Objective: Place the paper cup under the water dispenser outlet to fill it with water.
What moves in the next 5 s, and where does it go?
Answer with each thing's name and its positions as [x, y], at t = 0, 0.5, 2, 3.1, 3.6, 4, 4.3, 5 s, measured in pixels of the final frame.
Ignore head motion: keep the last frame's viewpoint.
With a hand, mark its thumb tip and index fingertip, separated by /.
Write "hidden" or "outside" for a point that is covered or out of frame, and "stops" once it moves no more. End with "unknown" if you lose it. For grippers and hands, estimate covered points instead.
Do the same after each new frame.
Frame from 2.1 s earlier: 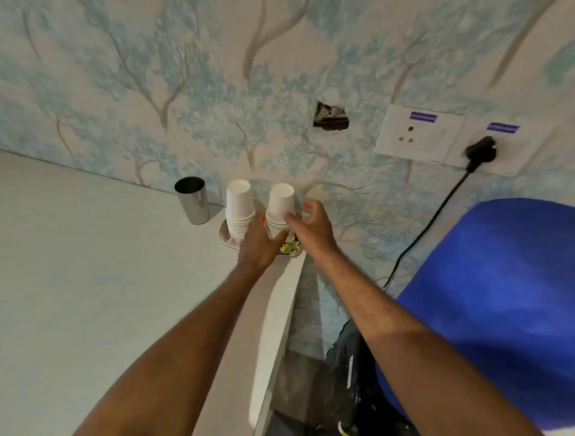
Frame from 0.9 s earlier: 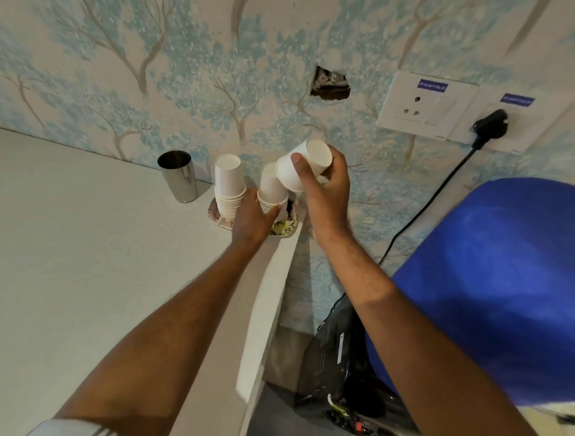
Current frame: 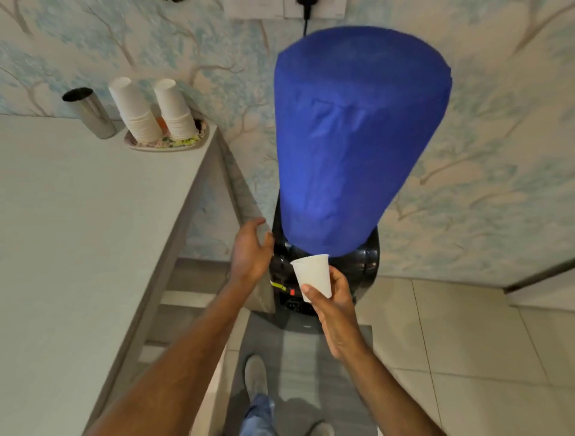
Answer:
white paper cup: [313, 276] [331, 316] [316, 308] [312, 305] stops
left hand: [270, 235]/[263, 223] [291, 278]/[288, 259] stops
right hand: [304, 291]/[320, 273] [320, 329]/[335, 317] [308, 316]/[325, 300] [319, 302]/[351, 296] [315, 297]/[351, 293] stops

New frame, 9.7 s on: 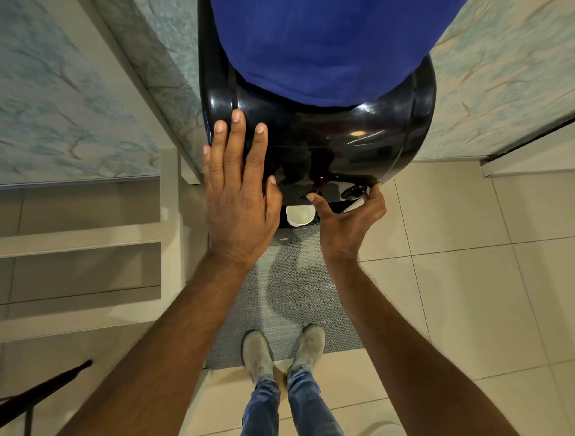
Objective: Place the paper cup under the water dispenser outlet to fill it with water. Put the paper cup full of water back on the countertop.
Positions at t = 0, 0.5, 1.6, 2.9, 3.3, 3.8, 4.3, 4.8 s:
white paper cup: [300, 215] [300, 215] [300, 215] [303, 215] [313, 243] [344, 277] [243, 117] hidden
left hand: [265, 176]/[252, 126] [264, 176]/[251, 127] [264, 177]/[251, 127] [264, 174]/[250, 128] [266, 176]/[251, 128] [264, 172]/[238, 118] unknown
right hand: [310, 197]/[368, 185] [309, 196]/[368, 183] [308, 224]/[346, 208] [289, 220]/[305, 207] [296, 256]/[317, 233] [313, 303]/[344, 255] [133, 203]/outside unknown

